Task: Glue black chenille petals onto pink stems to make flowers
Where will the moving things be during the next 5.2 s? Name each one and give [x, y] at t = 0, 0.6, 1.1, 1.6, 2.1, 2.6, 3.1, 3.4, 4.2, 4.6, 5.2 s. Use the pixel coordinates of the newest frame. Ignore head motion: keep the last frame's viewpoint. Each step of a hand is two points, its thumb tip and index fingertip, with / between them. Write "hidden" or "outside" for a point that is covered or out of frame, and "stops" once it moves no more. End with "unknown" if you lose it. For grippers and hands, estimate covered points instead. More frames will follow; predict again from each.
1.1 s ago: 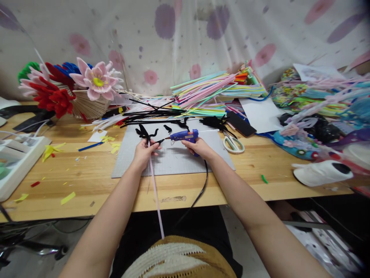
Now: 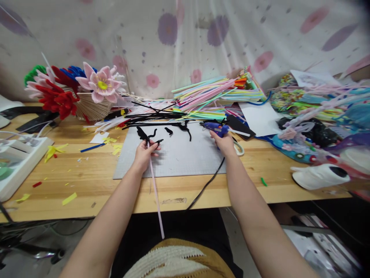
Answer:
blue hot glue gun: [217, 129] [212, 133] stops
black flower on pink stem: [149, 145] [146, 144] [144, 143] [157, 131] [173, 130] [166, 122] [169, 134] [168, 136] [165, 139] stops
black chenille petal: [158, 142] [154, 140] [154, 141] [150, 145] [157, 147] [151, 136] [160, 144] [159, 146] [157, 147] stops
left hand: [159, 144]/[153, 143] [156, 143]/[150, 142] [152, 141]/[149, 142] [148, 139]/[151, 144] [157, 148]/[154, 145] [149, 138]/[147, 136] [157, 139]/[155, 139] [160, 140]/[158, 140] stops
right hand: [210, 132]/[212, 136] [198, 149]/[207, 150] [146, 155]/[145, 153] [157, 138]/[157, 138] [175, 131]/[172, 133] [168, 124]/[166, 128] [170, 137]/[167, 138] [168, 139]/[165, 141] [168, 141]/[165, 143] [166, 141]/[165, 145] [166, 140]/[162, 142]

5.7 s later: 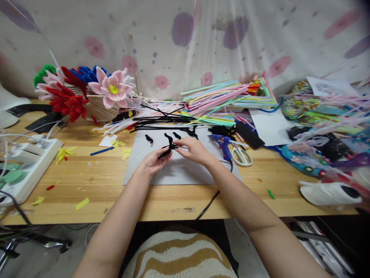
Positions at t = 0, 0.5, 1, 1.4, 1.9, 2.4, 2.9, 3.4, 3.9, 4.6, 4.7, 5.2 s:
black flower on pink stem: [173, 147] [172, 147] [171, 150] [177, 136] [175, 148] [167, 144] [157, 136] [156, 131] [160, 134] [164, 142] [164, 142] [148, 135]
left hand: [168, 149]/[169, 148] [169, 150]/[169, 148] [168, 152]/[169, 150] [162, 142]/[167, 145] [175, 153]/[173, 150] [169, 143]/[173, 141] [161, 132]/[160, 134] [156, 142]/[156, 139] [158, 141]/[157, 137] [166, 149]/[164, 150] [166, 149]/[165, 150] [153, 136]/[152, 138]
right hand: [176, 150]/[171, 144] [174, 149]/[171, 148] [173, 152]/[172, 152] [179, 140]/[177, 140] [178, 150]/[175, 150] [171, 146]/[170, 151] [172, 141]/[170, 144] [175, 128]/[174, 135] [174, 133]/[174, 138] [178, 137]/[183, 144] [178, 137]/[182, 145] [180, 138]/[183, 141]

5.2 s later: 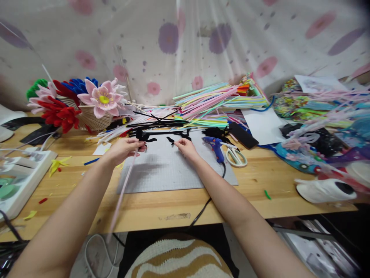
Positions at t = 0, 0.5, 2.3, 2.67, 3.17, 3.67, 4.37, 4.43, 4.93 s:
black flower on pink stem: [139, 142] [134, 143] hidden [159, 153] stops
black chenille petal: [171, 141] [169, 140] [169, 151] [167, 153] [172, 152] [174, 151] [173, 152] [171, 153] [164, 157]
left hand: [145, 143]/[144, 145] [135, 143]/[137, 141] unknown
right hand: [174, 142]/[177, 145] [171, 143]/[173, 142] [176, 150]/[172, 150] [174, 151]/[170, 151] [180, 150]/[175, 148] [181, 150]/[179, 147] [180, 150]/[177, 147] [178, 151]/[175, 148] [169, 154]/[165, 153]

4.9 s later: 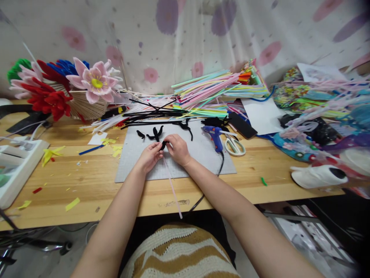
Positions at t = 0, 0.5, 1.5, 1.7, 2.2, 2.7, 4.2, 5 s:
blue hot glue gun: [214, 136] [214, 136] [214, 136] [215, 134] [207, 126] [184, 139] stops
black chenille petal: [163, 145] [160, 148] [154, 143] [154, 143] [152, 142] [155, 143] stops
left hand: [163, 144]/[162, 144] [162, 147]/[163, 147] [158, 143]/[156, 142] stops

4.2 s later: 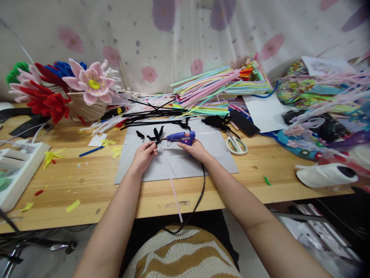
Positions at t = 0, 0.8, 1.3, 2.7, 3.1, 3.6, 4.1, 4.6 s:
blue hot glue gun: [183, 138] [183, 139] [198, 130] [205, 129] stops
black flower on pink stem: [159, 141] [159, 141] [159, 141] [157, 132] [154, 97] [155, 123] [157, 133] [155, 135]
black chenille petal: [155, 144] [155, 142] [148, 139] [131, 140] [146, 140] [156, 142] [160, 144] [157, 145]
left hand: [157, 145]/[156, 143] [156, 144]/[155, 143] [148, 141]/[147, 140] [130, 139]/[128, 139] [145, 140]/[144, 139] [152, 144]/[152, 143] [155, 145]/[155, 141] [154, 142]/[155, 140]
right hand: [177, 144]/[178, 145] [177, 145]/[177, 144] [191, 136]/[193, 136] [156, 136]/[159, 138] [156, 104]/[164, 105] [161, 130]/[165, 128] [162, 138]/[164, 134] [160, 138]/[163, 135]

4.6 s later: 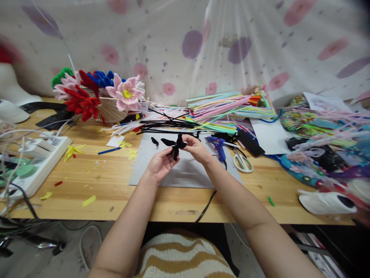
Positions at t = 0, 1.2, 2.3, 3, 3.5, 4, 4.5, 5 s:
black flower on pink stem: [180, 144] [176, 145] [173, 140] [163, 138] [160, 137] [158, 122] [167, 131] [171, 137]
left hand: [172, 150]/[174, 148] [171, 149]/[174, 144] [173, 146]/[172, 145] [162, 136]/[167, 137] [159, 134]/[164, 135] [158, 127]/[156, 134] [162, 136]/[163, 139] [164, 143]/[166, 144]
right hand: [180, 148]/[182, 145] [177, 148]/[179, 147] [175, 145]/[177, 142] [184, 139]/[186, 141] [186, 137]/[191, 147] [186, 141]/[189, 148] [172, 142]/[169, 152] [179, 138]/[182, 146]

